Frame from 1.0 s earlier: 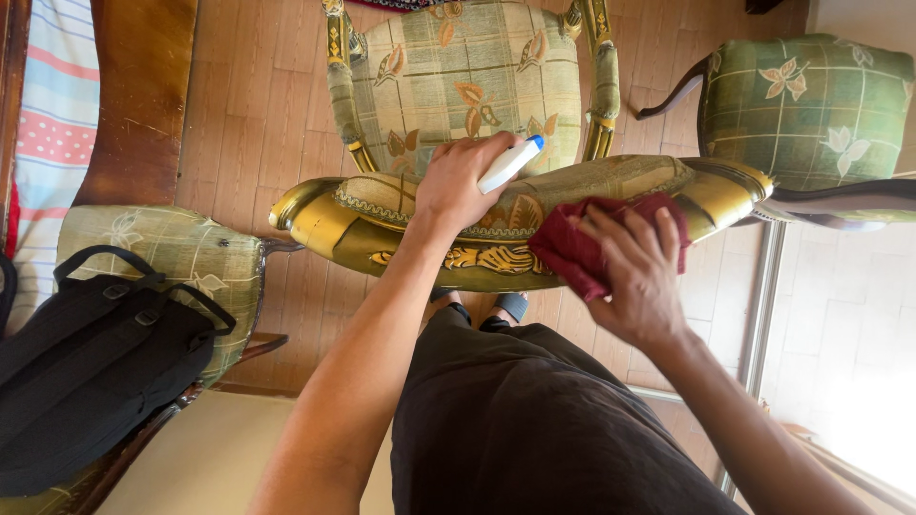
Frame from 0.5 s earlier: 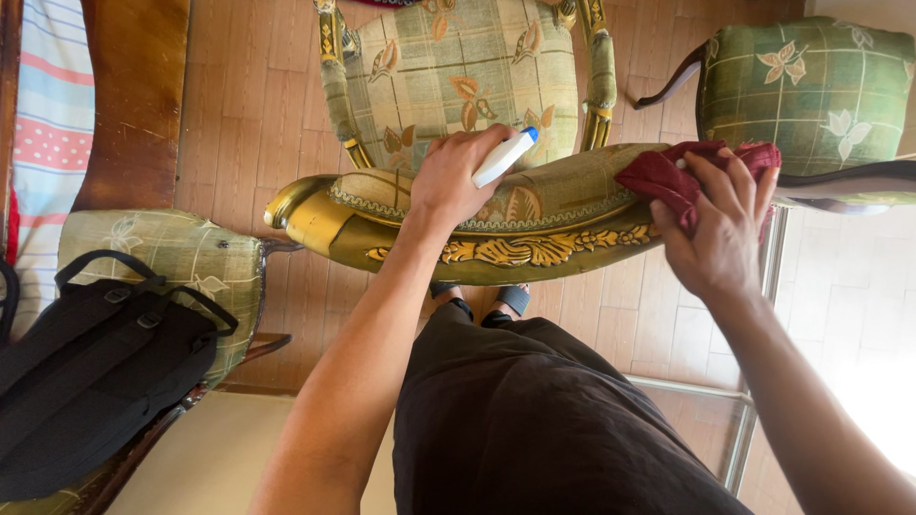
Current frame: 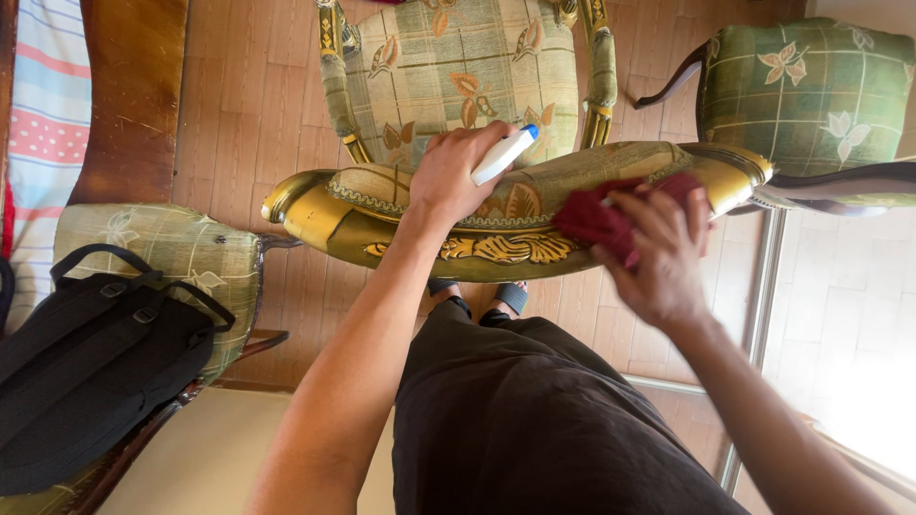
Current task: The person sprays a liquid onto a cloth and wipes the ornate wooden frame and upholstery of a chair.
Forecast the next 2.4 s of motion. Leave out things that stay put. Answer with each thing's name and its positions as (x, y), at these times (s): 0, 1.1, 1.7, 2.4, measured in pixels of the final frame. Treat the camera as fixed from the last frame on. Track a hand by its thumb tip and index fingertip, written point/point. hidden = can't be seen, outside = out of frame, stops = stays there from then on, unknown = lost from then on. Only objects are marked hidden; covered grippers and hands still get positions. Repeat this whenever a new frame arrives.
dark red cloth: (624, 215) (678, 178) (676, 185) (632, 212)
right hand: (594, 249)/(609, 227) (648, 204)/(660, 189) (644, 211)/(663, 176) (601, 244)/(612, 213)

